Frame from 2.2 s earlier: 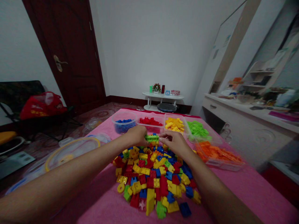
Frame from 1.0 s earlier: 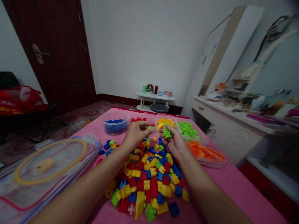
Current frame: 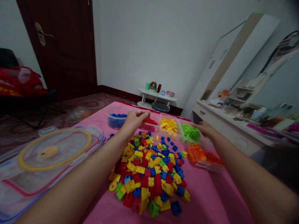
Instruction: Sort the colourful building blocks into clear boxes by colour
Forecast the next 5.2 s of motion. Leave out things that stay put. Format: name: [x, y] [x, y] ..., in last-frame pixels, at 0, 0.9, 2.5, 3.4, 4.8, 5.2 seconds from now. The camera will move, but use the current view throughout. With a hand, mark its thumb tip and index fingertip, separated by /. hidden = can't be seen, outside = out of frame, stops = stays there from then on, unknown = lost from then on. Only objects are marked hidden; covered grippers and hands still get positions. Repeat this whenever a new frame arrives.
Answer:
left hand: [150, 114]/[151, 113] [137, 98]/[139, 97] [135, 95]/[137, 94] [149, 135]/[150, 134] [151, 157]/[154, 149] [155, 150]/[154, 147]
right hand: [200, 119]/[200, 122] [127, 171]/[129, 158] [107, 160]/[105, 149] [155, 151]/[154, 142] [164, 133]/[163, 129] [163, 136]/[162, 128]

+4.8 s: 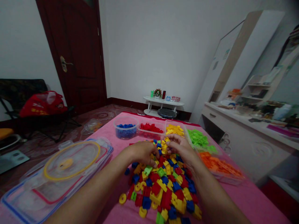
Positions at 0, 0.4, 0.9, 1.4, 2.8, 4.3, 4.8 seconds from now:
bunch of yellow blocks: [165, 143] [164, 143] [162, 143] [164, 145] [162, 145] [168, 133] hidden
left hand: [155, 168]/[158, 159] [159, 160]/[158, 157] [163, 150]/[157, 152] [163, 147]/[158, 153] [150, 161]/[152, 157] [152, 134]/[154, 132] [149, 151]/[154, 151]
right hand: [166, 142]/[166, 138] [165, 146]/[164, 138] [161, 148]/[160, 139] [163, 148]/[163, 141] [163, 151]/[167, 154] [171, 131]/[171, 131] [165, 159]/[163, 151]

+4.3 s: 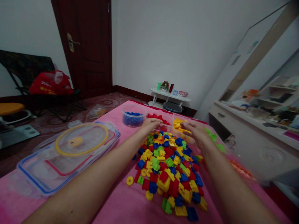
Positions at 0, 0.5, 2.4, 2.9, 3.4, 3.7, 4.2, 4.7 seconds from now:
left hand: [162, 124]/[164, 123] [157, 141]/[162, 141] [168, 117]/[173, 123] [172, 116]/[175, 118] [168, 126]/[170, 125] [168, 143]/[169, 137] [163, 141]/[164, 143] [161, 143]/[166, 143]
right hand: [183, 124]/[182, 125] [172, 150]/[170, 143] [182, 128]/[174, 130] [177, 131]/[173, 134] unknown

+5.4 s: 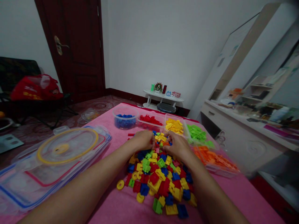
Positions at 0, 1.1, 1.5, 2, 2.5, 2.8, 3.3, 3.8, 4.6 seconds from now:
small orange blocks: [162, 144] [173, 136] [214, 131] hidden hidden hidden hidden hidden hidden
bunch of green blocks: hidden hidden hidden hidden [173, 136] [164, 154] [163, 160] [173, 135] [170, 137]
left hand: [152, 147]/[154, 148] [175, 143]/[181, 129] [167, 132]/[170, 128] [158, 141]/[166, 136] [150, 161]/[152, 156] [146, 170]/[155, 162] [147, 153]/[155, 152] [151, 153]/[157, 145] [171, 129]/[173, 131]
right hand: [165, 147]/[165, 137] [174, 125]/[172, 130] [204, 129]/[204, 132] [181, 148]/[175, 141] [172, 138]/[172, 136] [167, 157]/[160, 149] [166, 169]/[159, 161] [169, 138]/[168, 133] [173, 128]/[166, 130]

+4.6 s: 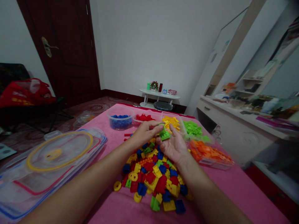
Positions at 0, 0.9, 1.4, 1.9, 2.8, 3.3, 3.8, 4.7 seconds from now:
bunch of blue blocks: hidden hidden hidden hidden hidden [152, 137] [143, 130] [125, 105]
left hand: [164, 126]/[167, 128] [159, 132]/[162, 128] [160, 143]/[165, 143] [148, 128]/[146, 130] [141, 141]/[146, 140] [157, 125]/[163, 133] [148, 124]/[150, 125] [126, 99]/[129, 103]
right hand: [168, 125]/[160, 127] [193, 107]/[188, 112] [163, 134]/[162, 133] [161, 152]/[158, 149] [176, 141]/[174, 138] [159, 129]/[159, 124] [164, 161]/[158, 157] [164, 125]/[163, 123]

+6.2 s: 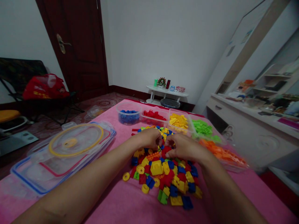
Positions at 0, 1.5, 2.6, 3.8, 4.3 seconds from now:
bunch of red blocks: hidden [152, 133] [160, 129] hidden hidden
long orange block: [155, 156] [155, 156] [155, 156] [162, 147] [182, 117]
left hand: [157, 149]/[160, 148] [159, 125]/[161, 125] [161, 120]/[168, 131] [151, 94]/[152, 97] [158, 124]/[159, 125]
right hand: [168, 154]/[168, 148] [164, 152]/[161, 150] [162, 129]/[160, 119] [165, 149]/[164, 150] [184, 118]/[181, 116]

